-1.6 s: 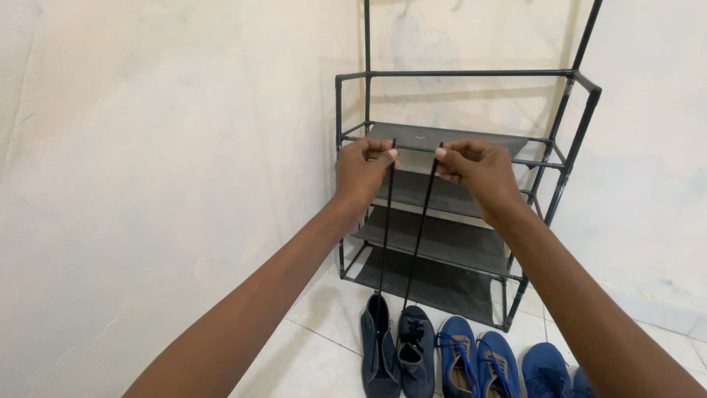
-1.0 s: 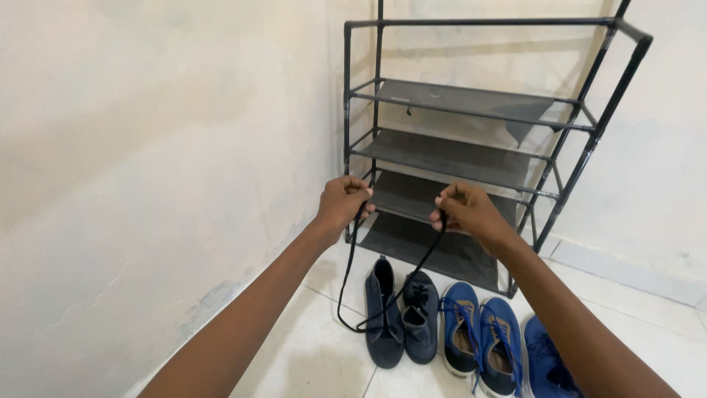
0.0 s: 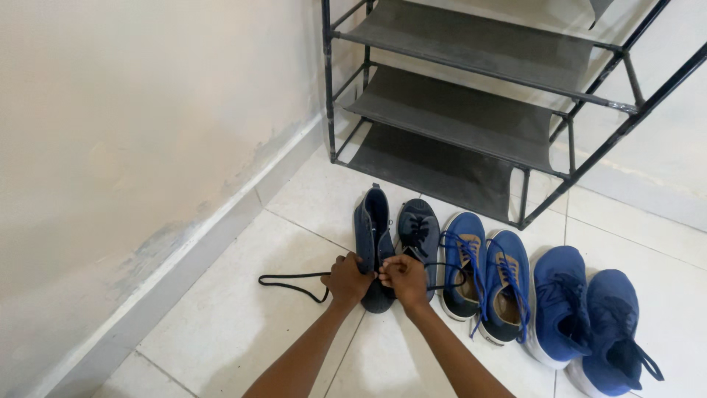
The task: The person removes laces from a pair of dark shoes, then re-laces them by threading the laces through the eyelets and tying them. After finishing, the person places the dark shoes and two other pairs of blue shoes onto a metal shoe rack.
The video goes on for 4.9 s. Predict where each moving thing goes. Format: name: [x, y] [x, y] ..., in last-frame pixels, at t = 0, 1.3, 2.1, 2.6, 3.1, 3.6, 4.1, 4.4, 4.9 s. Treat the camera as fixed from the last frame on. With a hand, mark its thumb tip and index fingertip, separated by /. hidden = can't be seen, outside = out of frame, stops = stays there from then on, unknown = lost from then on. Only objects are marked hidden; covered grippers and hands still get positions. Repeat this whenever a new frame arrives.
black shoelace: [320, 279] [320, 273] [313, 275] [341, 276] [350, 276] [344, 279] [330, 274] [310, 280] [340, 281]
left hand: [372, 275]/[358, 262] [364, 272]/[366, 268] [352, 262]/[351, 261] [331, 219]/[335, 220] [356, 248]/[352, 232] [345, 237]/[354, 242] [360, 278]/[360, 269] [352, 269]/[352, 271] [349, 193]/[353, 200]
right hand: [385, 261]/[383, 260] [378, 264]/[375, 264] [375, 261]/[382, 261] [361, 260]/[364, 255] [347, 229]/[352, 226] [405, 247]/[405, 244] [409, 265]/[419, 271] [393, 255]/[399, 256] [362, 249]/[372, 250]

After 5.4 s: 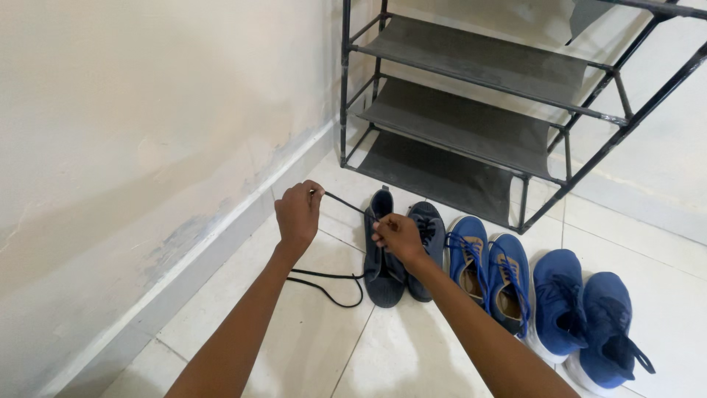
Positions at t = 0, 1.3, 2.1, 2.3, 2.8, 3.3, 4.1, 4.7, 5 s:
black shoelace: [351, 275] [344, 276] [340, 275] [342, 277] [341, 278] [344, 278] [358, 261] [365, 262] [362, 256]
dark navy high-top shoe: [383, 254] [379, 252] [386, 252] [388, 253] [390, 251] [394, 258] [417, 281] stops
left hand: [319, 196]/[318, 196] [356, 298]/[350, 294] [382, 267]/[381, 268] [385, 270]/[385, 271] [388, 274]/[388, 276] [387, 280]/[390, 270] [430, 236]/[427, 236] [431, 266]/[432, 264] [450, 229]/[454, 230]
right hand: [374, 223]/[374, 227] [388, 279]/[393, 267] [397, 268]/[398, 268] [399, 270]/[397, 273] [400, 277]/[395, 276] [404, 280]/[404, 284] [443, 247]/[436, 245] [455, 230]/[452, 236] [465, 236]/[450, 233]

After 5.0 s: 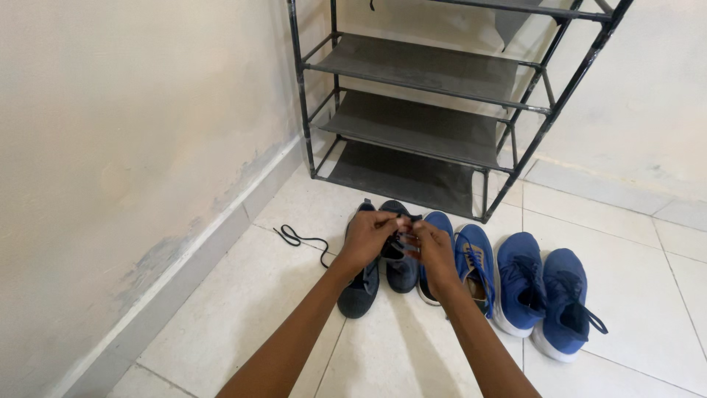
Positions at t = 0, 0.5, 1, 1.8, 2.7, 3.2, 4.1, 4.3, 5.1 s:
black shoelace: [324, 256] [324, 256] [413, 217] [353, 288] [323, 261] [322, 263] [335, 262] [333, 252] [334, 227]
left hand: [399, 222]/[404, 223] [380, 233]/[383, 227] [410, 218]/[407, 227] [346, 278]/[344, 269] [342, 271]/[342, 267] [343, 273]/[344, 267] [321, 256]/[325, 257] [315, 237]/[316, 237] [342, 236]/[347, 242]
right hand: [416, 227]/[403, 226] [416, 201]/[408, 210] [436, 148]/[420, 160] [371, 238]/[370, 240] [358, 268]/[359, 271] [358, 269]/[359, 272] [350, 271]/[356, 276] [351, 266]/[359, 262] [332, 203]/[332, 202]

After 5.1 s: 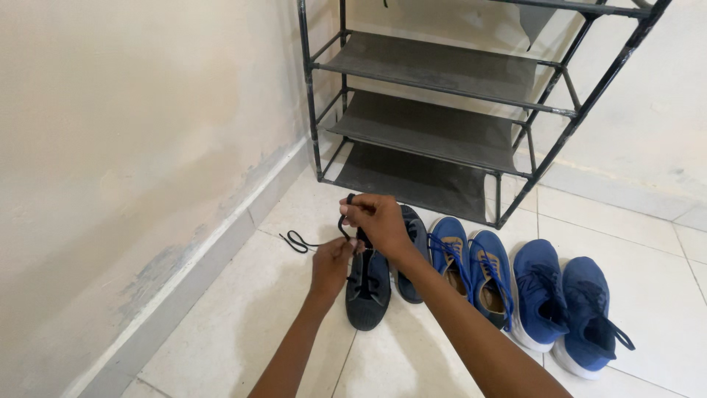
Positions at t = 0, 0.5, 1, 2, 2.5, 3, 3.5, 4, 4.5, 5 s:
black shoelace: [345, 233] [336, 251] [328, 271] [335, 274] [336, 266] [345, 269] [309, 275] [313, 279] [318, 281] [325, 282]
left hand: [352, 242]/[358, 248] [314, 213]/[317, 209] [300, 267]/[289, 258] [315, 242]/[318, 244] [356, 211]/[366, 213] [332, 246]/[341, 244] [359, 264]/[364, 264] [347, 279]/[352, 283] [360, 277]/[363, 278] [371, 283]/[371, 284]
right hand: [344, 209]/[343, 208] [364, 260]/[355, 259] [354, 301]/[352, 298] [369, 311]/[366, 300] [378, 214]/[363, 245] [393, 248]/[393, 260] [381, 249]/[381, 254] [372, 269]/[360, 256] [372, 270]/[376, 264] [379, 275]/[379, 268]

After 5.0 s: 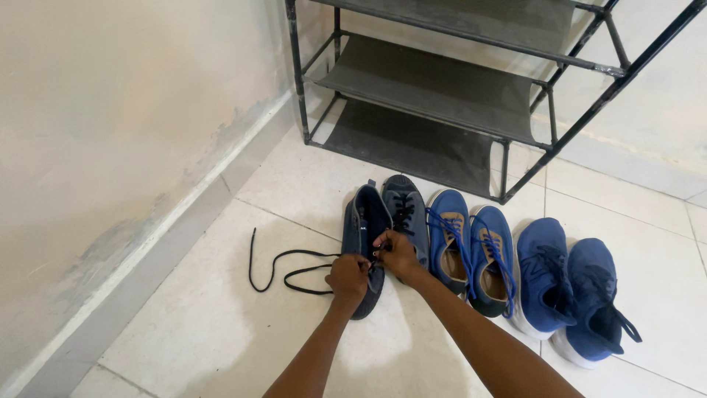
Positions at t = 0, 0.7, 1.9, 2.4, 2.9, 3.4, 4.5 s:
black shoelace: [315, 260] [315, 258] [310, 263] [315, 267] [419, 218] [446, 209] [484, 195]
dark navy high-top shoe: [366, 249] [366, 246] [364, 252] [367, 263] stops
left hand: [367, 263]/[366, 264] [363, 269]/[363, 266] [366, 265]/[365, 263] [380, 258]/[379, 256] [417, 223]/[416, 222] [432, 173]/[438, 171] [471, 207]/[472, 212]
right hand: [376, 254]/[376, 246] [379, 255]/[377, 246] [379, 269]/[380, 261] [421, 237]/[424, 233] [478, 193]/[486, 190] [431, 224]/[418, 224] [562, 111]/[535, 118]

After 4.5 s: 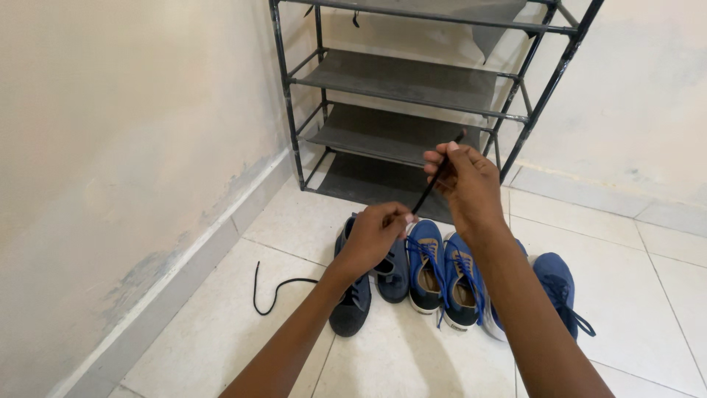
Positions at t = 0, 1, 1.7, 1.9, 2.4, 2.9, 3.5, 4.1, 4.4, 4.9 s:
black shoelace: [418, 206] [301, 279] [298, 277] [299, 276] [299, 279] [298, 279] [325, 264] [337, 256] [332, 258] [333, 267]
dark navy high-top shoe: [350, 285] [346, 274] [343, 271] [344, 271] [344, 273] stops
left hand: [412, 216]/[415, 221] [344, 282]/[335, 278] [332, 279]/[331, 276] [333, 279]/[331, 277] [332, 278]/[333, 275] [326, 276]/[328, 278] [316, 240]/[321, 242] [337, 258]/[340, 257] [321, 231]/[329, 232] [323, 270]/[324, 267]
right hand: [453, 146]/[439, 152] [352, 266]/[350, 267] [347, 278]/[346, 279] [345, 278]/[346, 278] [344, 280]/[345, 282] [336, 275]/[345, 285] [335, 265]/[336, 257] [333, 227]/[333, 228] [338, 258]/[331, 250] [331, 240]/[336, 243]

